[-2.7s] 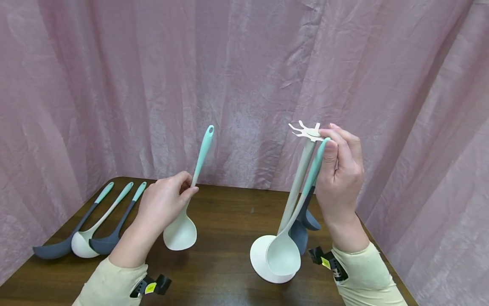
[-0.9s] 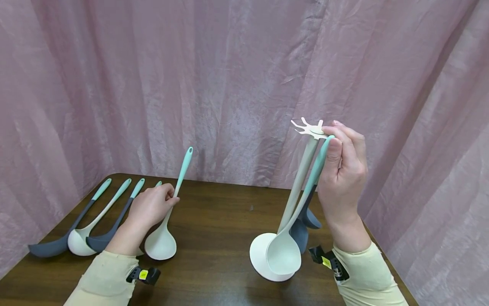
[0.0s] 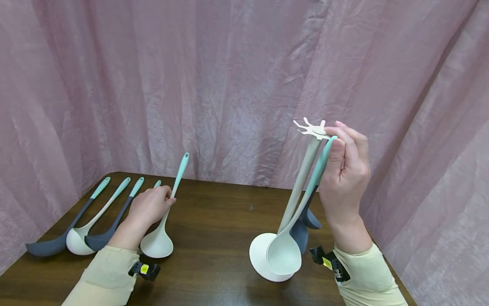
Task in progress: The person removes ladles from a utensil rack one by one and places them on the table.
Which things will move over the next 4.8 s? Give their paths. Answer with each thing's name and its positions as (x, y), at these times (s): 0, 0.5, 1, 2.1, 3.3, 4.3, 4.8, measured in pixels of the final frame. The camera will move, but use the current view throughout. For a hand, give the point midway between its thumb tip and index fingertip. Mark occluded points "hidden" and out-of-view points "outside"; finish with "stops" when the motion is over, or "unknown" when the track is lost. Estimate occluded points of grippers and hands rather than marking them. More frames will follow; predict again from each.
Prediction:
white ladle with mint handle: (169, 206) (166, 209) (165, 210) (160, 213) (158, 217) (158, 219) (154, 227)
left hand: (171, 201) (169, 202) (166, 205) (164, 210) (161, 215) (161, 216) (166, 207)

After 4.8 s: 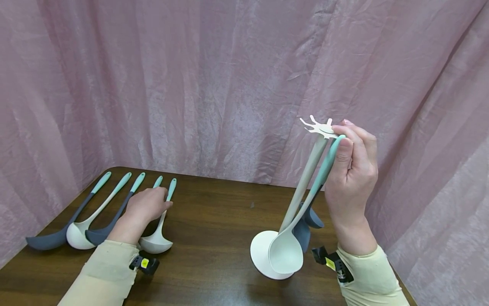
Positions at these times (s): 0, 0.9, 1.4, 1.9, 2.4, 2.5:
left hand: (167, 204) (178, 192) (184, 189) (195, 190) (217, 185) unknown

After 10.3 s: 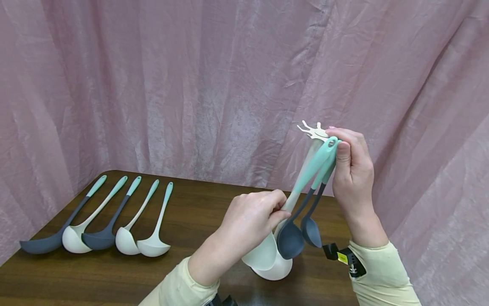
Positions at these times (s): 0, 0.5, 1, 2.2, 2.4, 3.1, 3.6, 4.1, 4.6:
white ladle with mint handle: (289, 205) (289, 203) (287, 199) (271, 189) (263, 186) (243, 183) (231, 185) (223, 188) hidden
left hand: (284, 215) (284, 214) (281, 211) (268, 202) (261, 199) (240, 195) (229, 194) (222, 194) unknown

